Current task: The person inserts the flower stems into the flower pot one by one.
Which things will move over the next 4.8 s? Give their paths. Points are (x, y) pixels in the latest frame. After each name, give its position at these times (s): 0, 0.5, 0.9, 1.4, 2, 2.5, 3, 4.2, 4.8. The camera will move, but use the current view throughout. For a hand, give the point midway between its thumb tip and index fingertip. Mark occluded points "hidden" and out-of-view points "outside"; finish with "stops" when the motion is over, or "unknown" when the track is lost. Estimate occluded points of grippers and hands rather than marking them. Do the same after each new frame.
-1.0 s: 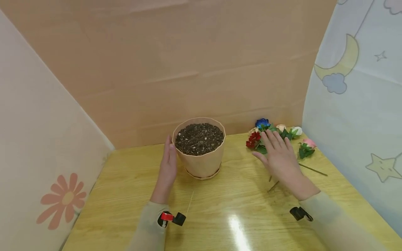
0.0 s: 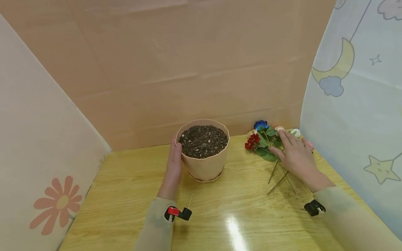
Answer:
blue artificial rose: (263, 130) (263, 130) (263, 130) (263, 130) (261, 130) (253, 133) (247, 126) (253, 80) (252, 56)
right hand: (280, 139) (269, 134) (267, 137) (267, 138) (266, 143) (266, 144) (265, 136) (251, 101) (243, 86)

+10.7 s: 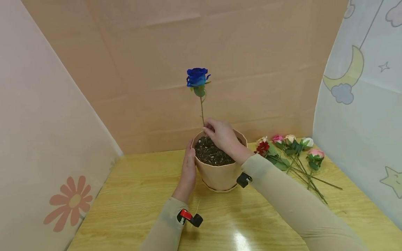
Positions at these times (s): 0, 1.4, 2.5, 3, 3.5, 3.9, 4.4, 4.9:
blue artificial rose: (200, 92) (192, 94) (198, 91) (195, 92) (191, 94) stops
right hand: (206, 130) (203, 131) (203, 132) (202, 131) (201, 132) (207, 126) (236, 116) (262, 124)

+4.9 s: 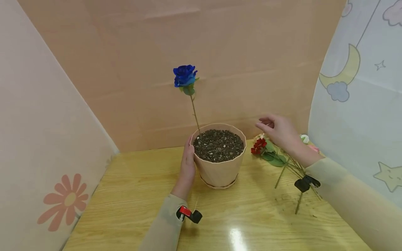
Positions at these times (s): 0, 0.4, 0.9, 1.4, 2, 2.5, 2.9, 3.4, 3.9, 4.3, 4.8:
white artificial rose: (304, 139) (304, 139) (304, 139) (304, 139) (304, 139) (300, 141) (299, 141) (299, 140) (299, 128) (294, 115) (281, 99)
right hand: (261, 122) (278, 133) (294, 148) (296, 155) (294, 156) (294, 157) (295, 157) (297, 156) (298, 150) (293, 139) (280, 127)

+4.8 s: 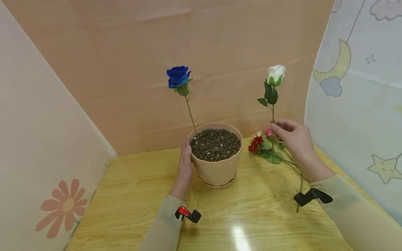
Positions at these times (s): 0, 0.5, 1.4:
white artificial rose: (273, 96) (265, 77) (228, 68)
right hand: (275, 124) (264, 110) (227, 102)

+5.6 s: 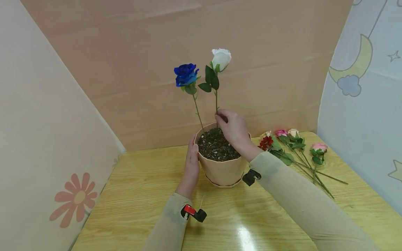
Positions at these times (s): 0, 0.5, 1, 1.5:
white artificial rose: (215, 80) (211, 88) (209, 90) (207, 89)

